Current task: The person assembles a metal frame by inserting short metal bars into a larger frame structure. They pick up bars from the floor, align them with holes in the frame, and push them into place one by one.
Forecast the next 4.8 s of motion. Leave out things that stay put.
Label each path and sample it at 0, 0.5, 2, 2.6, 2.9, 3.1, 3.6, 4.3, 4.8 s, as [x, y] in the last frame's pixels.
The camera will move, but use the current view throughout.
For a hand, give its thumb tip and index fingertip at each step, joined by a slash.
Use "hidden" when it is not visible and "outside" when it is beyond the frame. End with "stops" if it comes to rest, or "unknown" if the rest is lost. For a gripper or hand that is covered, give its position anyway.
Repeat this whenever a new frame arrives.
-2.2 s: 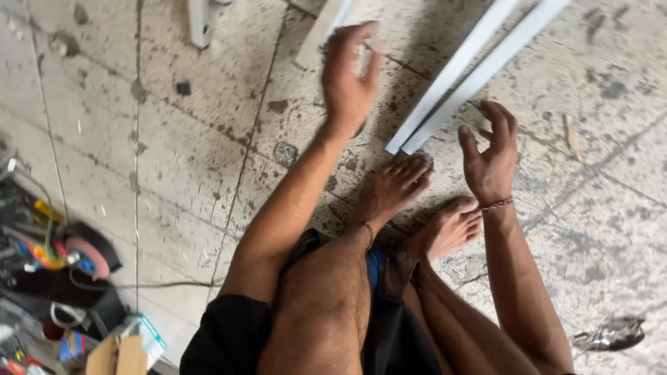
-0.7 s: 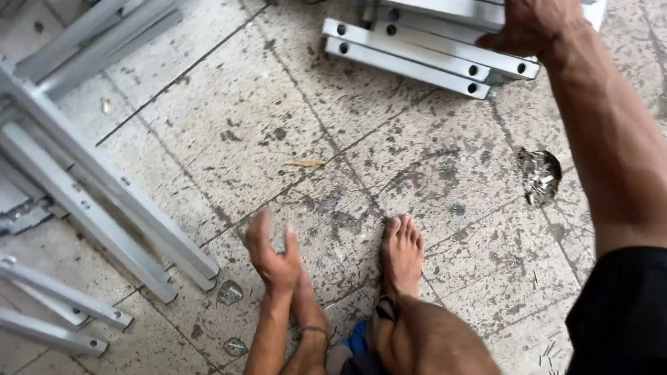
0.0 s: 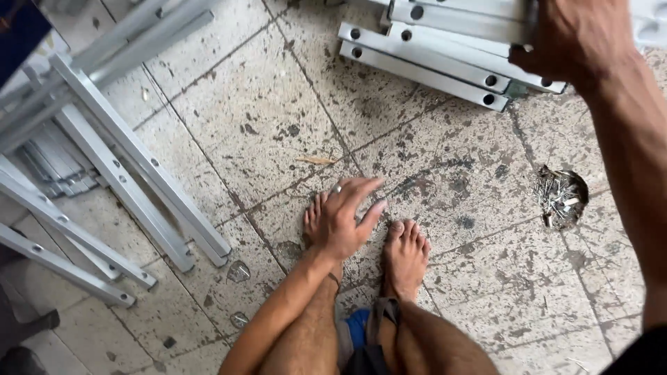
bundle of three short metal bars: [516, 21] [478, 156] [456, 163] stops
short metal bar with two holes: hidden hidden hidden hidden [518, 169] [487, 203] [507, 194] stops
left hand: [381, 200]/[378, 179] [376, 169]/[381, 160] [379, 179]/[385, 116] [377, 169]/[385, 101] [363, 160]/[332, 89] [314, 143]/[314, 105] [447, 215]/[497, 158] [418, 206]/[464, 169] [432, 135]/[423, 97]
right hand: [522, 38]/outside [477, 179]/[484, 126] [621, 155]/[640, 139] outside [559, 214]/[570, 203] [528, 221]/[534, 211] [524, 226]/[543, 210] [655, 37]/[652, 40] [538, 203]/[545, 193]

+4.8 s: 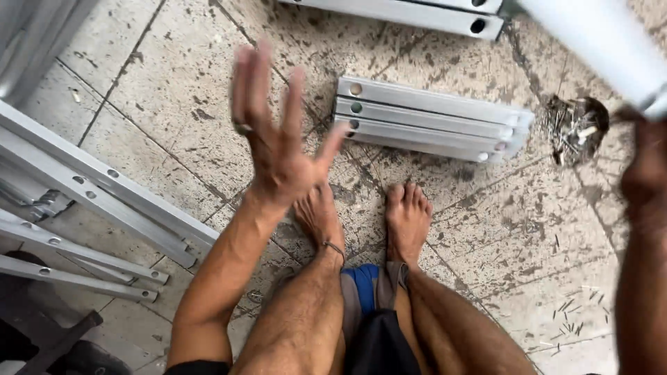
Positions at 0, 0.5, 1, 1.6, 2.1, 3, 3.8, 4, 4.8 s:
bundle of three short metal bars: [432, 117] [432, 117] [432, 117] [507, 142] hidden hidden hidden hidden hidden
short metal bar with two holes: [419, 149] [419, 149] [419, 149] [476, 164] hidden hidden hidden hidden hidden
short metal bar with two holes: [584, 36] [415, 167] [427, 161] [427, 167] hidden hidden hidden hidden hidden
short metal bar with two holes: [386, 12] [386, 12] [386, 12] [386, 12] [386, 12] [386, 12] [437, 93] [439, 87] [435, 121]
short metal bar with two holes: [371, 20] [371, 20] [371, 20] [371, 20] [371, 20] [371, 20] [442, 70] [438, 64] [435, 98]
short metal bar with two holes: [475, 13] [475, 13] [475, 13] [475, 13] [475, 13] [475, 13] [448, 52] [448, 43] [443, 81]
short metal bar with two holes: outside outside outside outside outside outside [454, 30] [454, 21] [447, 59]
left hand: [361, 115]/[313, 81] [375, 165]/[412, 137] [377, 135]/[415, 104] [404, 178]/[411, 109] [340, 136]/[326, 105] [326, 88]/[274, 6] [381, 91]/[330, 14] [385, 87]/[330, 12] [356, 106]/[326, 53]
right hand: [506, 164]/[511, 152] [500, 178]/[504, 162] [486, 174]/[534, 145] [437, 173]/[418, 123] [426, 219]/[443, 196] [519, 145]/[514, 137] [497, 120]/[572, 26] [490, 113]/[571, 20] [491, 133]/[568, 63]

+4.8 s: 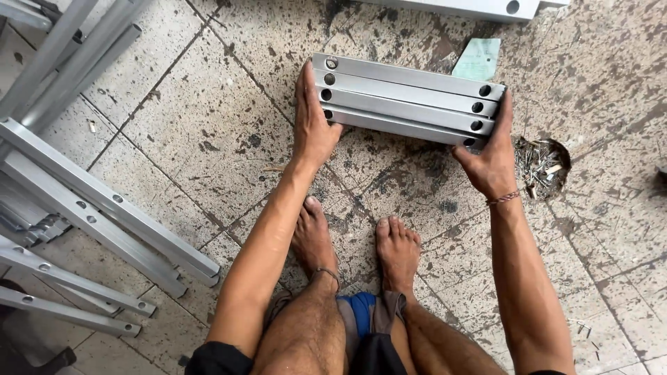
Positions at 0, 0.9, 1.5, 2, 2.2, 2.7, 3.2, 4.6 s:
short metal bar with two holes: [399, 129] [404, 133] [388, 146] stops
short metal bar with two holes: [401, 110] [407, 121] [400, 129] [400, 129] [400, 129] [400, 129] [400, 129] [402, 113]
short metal bar with two holes: [403, 93] [409, 103] [407, 112] [407, 112] [407, 112] [402, 107] [399, 108] [400, 89]
short metal bar with two holes: hidden [413, 84] [409, 97] [409, 97] [409, 97] [404, 93] [402, 95] [402, 68]
short metal bar with two holes: [409, 76] [419, 55] [410, 67] [411, 81] stops
left hand: [334, 115]/[308, 65] [346, 137]/[344, 58] [355, 66]/[363, 48] [343, 73]/[352, 64] [337, 76]/[339, 55] [325, 104]/[325, 88] [326, 107]/[316, 86] [324, 103]/[307, 83]
right hand: [447, 142]/[505, 87] [441, 155]/[475, 71] [469, 76]/[471, 70] [481, 90]/[473, 75] [512, 80]/[503, 69] [483, 125]/[490, 110] [483, 127]/[495, 114] [480, 130]/[488, 120]

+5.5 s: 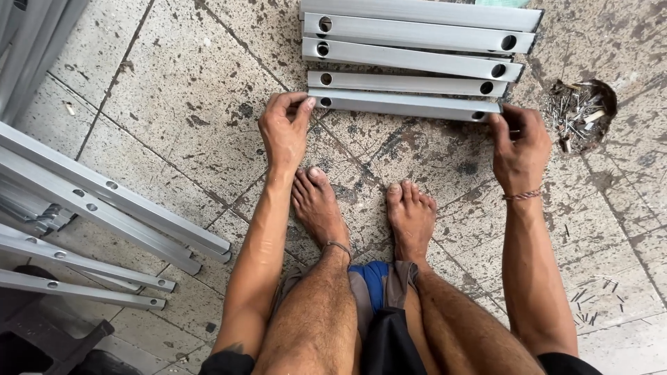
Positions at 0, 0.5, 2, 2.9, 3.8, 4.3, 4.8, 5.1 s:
short metal bar with two holes: [411, 59] [411, 59] [411, 59] [411, 59] [412, 69] [408, 75] [393, 76] [393, 76]
short metal bar with two holes: [421, 10] [421, 10] [425, 24] [410, 38] [410, 38] [410, 38] [399, 37] [409, 51]
left hand: [313, 103]/[309, 101] [324, 102]/[299, 75] [312, 28]/[305, 16] [301, 84]/[288, 67] [315, 93]/[306, 68] [320, 93]/[305, 74] [291, 49]/[293, 39] [294, 55]/[294, 49]
right hand: [495, 114]/[501, 110] [491, 109]/[509, 96] [534, 57]/[543, 38] [497, 125]/[531, 98] [505, 113]/[526, 68] [501, 114]/[526, 74] [520, 51]/[517, 23] [524, 55]/[519, 37]

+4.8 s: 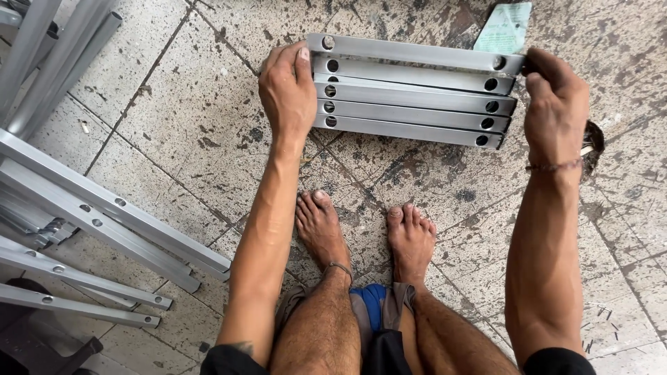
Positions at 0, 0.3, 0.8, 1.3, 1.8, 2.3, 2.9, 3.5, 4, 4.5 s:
short metal bar with two holes: [414, 53] [420, 66] [490, 125] stops
left hand: [302, 59]/[304, 49] [305, 65]/[306, 58] [228, 153]/[222, 148] [103, 337]/[100, 336] [63, 340]/[58, 341] [54, 319]/outside [75, 300]/[24, 310] [85, 294]/[33, 304] stops
right hand: [535, 77]/[533, 49] [540, 82]/[536, 64] [497, 159]/[498, 138] [338, 362]/[316, 330] outside outside outside outside outside outside

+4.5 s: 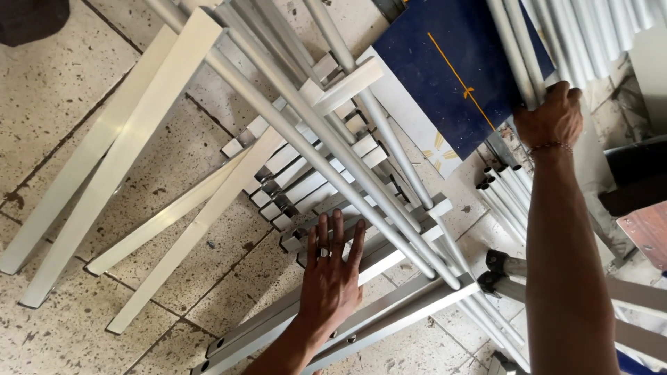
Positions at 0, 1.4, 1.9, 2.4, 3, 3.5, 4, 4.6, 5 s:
bunch of long round metal tubes: [511, 31] outside outside outside outside outside outside outside outside
small black plastic end cap: outside outside outside outside outside [73, 370] outside outside hidden
left hand: [351, 275]/[360, 224] outside outside outside outside outside outside outside outside

